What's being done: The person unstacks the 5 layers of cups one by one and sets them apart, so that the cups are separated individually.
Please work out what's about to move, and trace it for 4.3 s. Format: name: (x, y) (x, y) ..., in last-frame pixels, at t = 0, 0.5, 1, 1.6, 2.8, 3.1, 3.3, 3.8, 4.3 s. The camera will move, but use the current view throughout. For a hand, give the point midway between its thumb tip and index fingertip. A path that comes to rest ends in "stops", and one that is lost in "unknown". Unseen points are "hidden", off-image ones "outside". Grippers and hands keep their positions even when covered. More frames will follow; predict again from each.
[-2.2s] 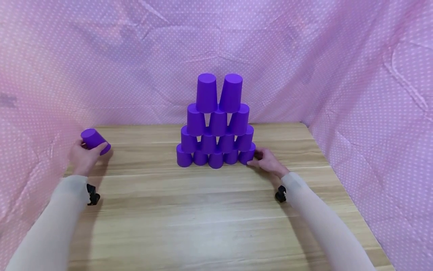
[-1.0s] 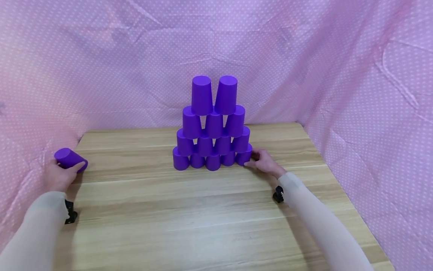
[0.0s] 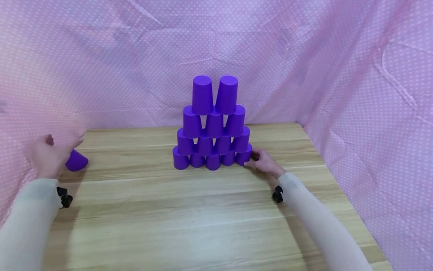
purple plastic cup: (202, 95) (202, 95) (202, 95) (202, 95) (156, 98) (143, 116) (137, 124) (120, 145) (105, 156)
left hand: (59, 137) (130, 114) (185, 100) (202, 92) (152, 93) (138, 112) (131, 120) (114, 141) (96, 153)

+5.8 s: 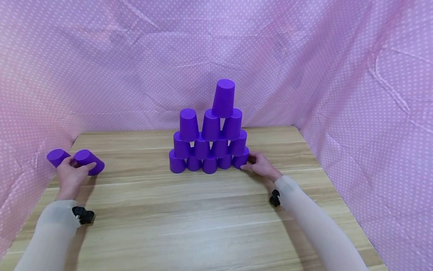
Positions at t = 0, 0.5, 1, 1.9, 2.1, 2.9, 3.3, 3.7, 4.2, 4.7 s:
purple plastic cup: (223, 99) (223, 99) (223, 99) (223, 99) (223, 99) (223, 99) (223, 99) (222, 98) (223, 98) (201, 92)

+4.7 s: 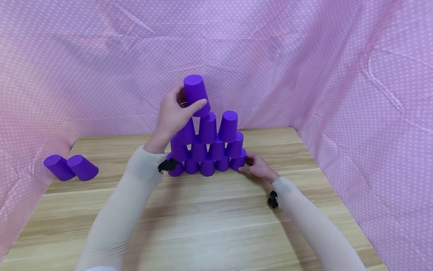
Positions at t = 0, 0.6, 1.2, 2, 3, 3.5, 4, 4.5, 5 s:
purple plastic cup: (197, 96) (164, 99) (142, 123) (122, 155) (105, 163) stops
left hand: (198, 93) (164, 96) (141, 120) (115, 151) (98, 162) (98, 162) (98, 136) (147, 128) (175, 130)

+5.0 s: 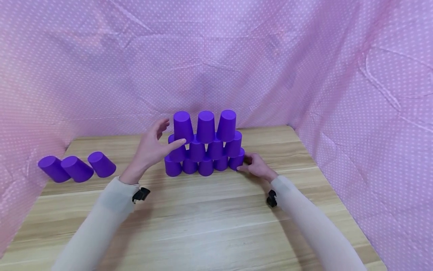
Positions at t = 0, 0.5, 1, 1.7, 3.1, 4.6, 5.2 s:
purple plastic cup: (183, 127) (183, 127) (183, 126) (146, 127) (125, 162) stops
left hand: (173, 129) (179, 127) (181, 127) (146, 128) (119, 163) (121, 140) (180, 127)

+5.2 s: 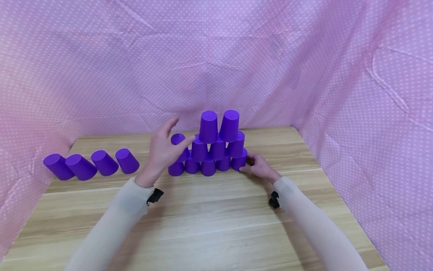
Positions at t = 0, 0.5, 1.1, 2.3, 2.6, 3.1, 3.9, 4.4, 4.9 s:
purple plastic cup: (208, 127) (208, 126) (205, 125) (139, 140) (125, 148) (84, 165) (51, 188) stops
left hand: (182, 127) (205, 122) (204, 122) (136, 138) (118, 146) (78, 164) (48, 185) (47, 184) (38, 175)

